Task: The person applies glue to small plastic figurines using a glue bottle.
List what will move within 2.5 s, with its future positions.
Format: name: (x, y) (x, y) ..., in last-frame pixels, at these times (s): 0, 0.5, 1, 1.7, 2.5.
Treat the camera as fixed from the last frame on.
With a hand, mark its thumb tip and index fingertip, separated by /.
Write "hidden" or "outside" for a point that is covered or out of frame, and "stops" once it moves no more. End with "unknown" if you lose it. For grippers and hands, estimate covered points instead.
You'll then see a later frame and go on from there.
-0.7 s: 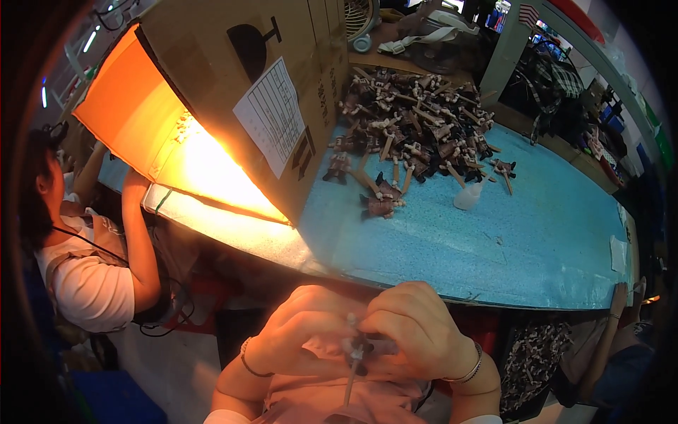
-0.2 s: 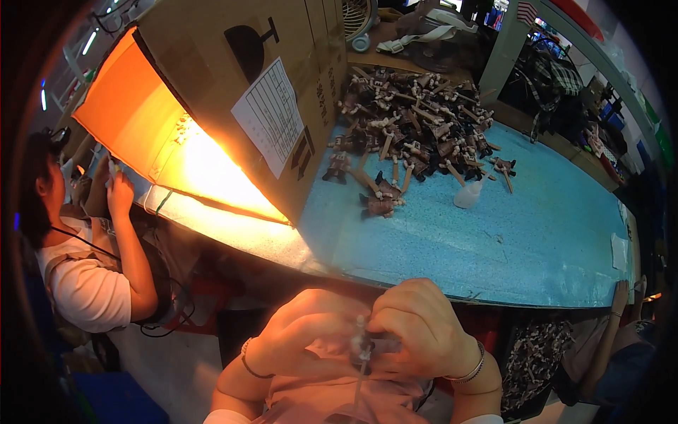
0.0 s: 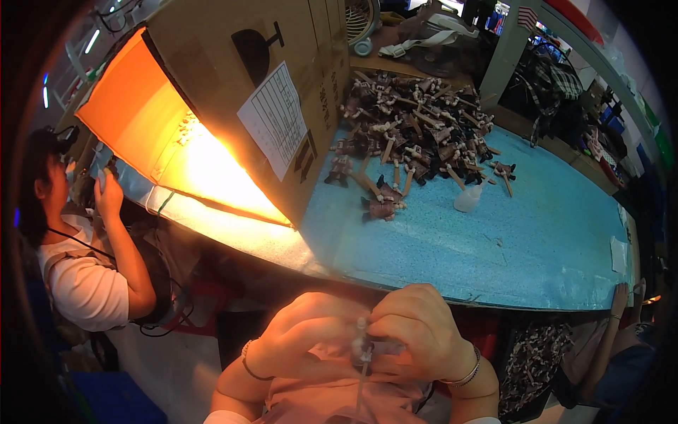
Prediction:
dark plastic figurine with tan stick: (362, 349) (364, 341) (374, 301) (471, 280) (579, 250)
brown plastic figurine: (380, 211) (380, 211) (380, 211) (380, 211) (384, 229)
left hand: (366, 368)/(363, 324) (365, 369)/(361, 321) (380, 339)/(362, 269) (431, 325)/(443, 274) (385, 236)/(379, 213)
right hand: (364, 352)/(377, 325) (367, 352)/(373, 320) (367, 326)/(379, 273) (459, 297)/(479, 259) (458, 204)/(475, 186)

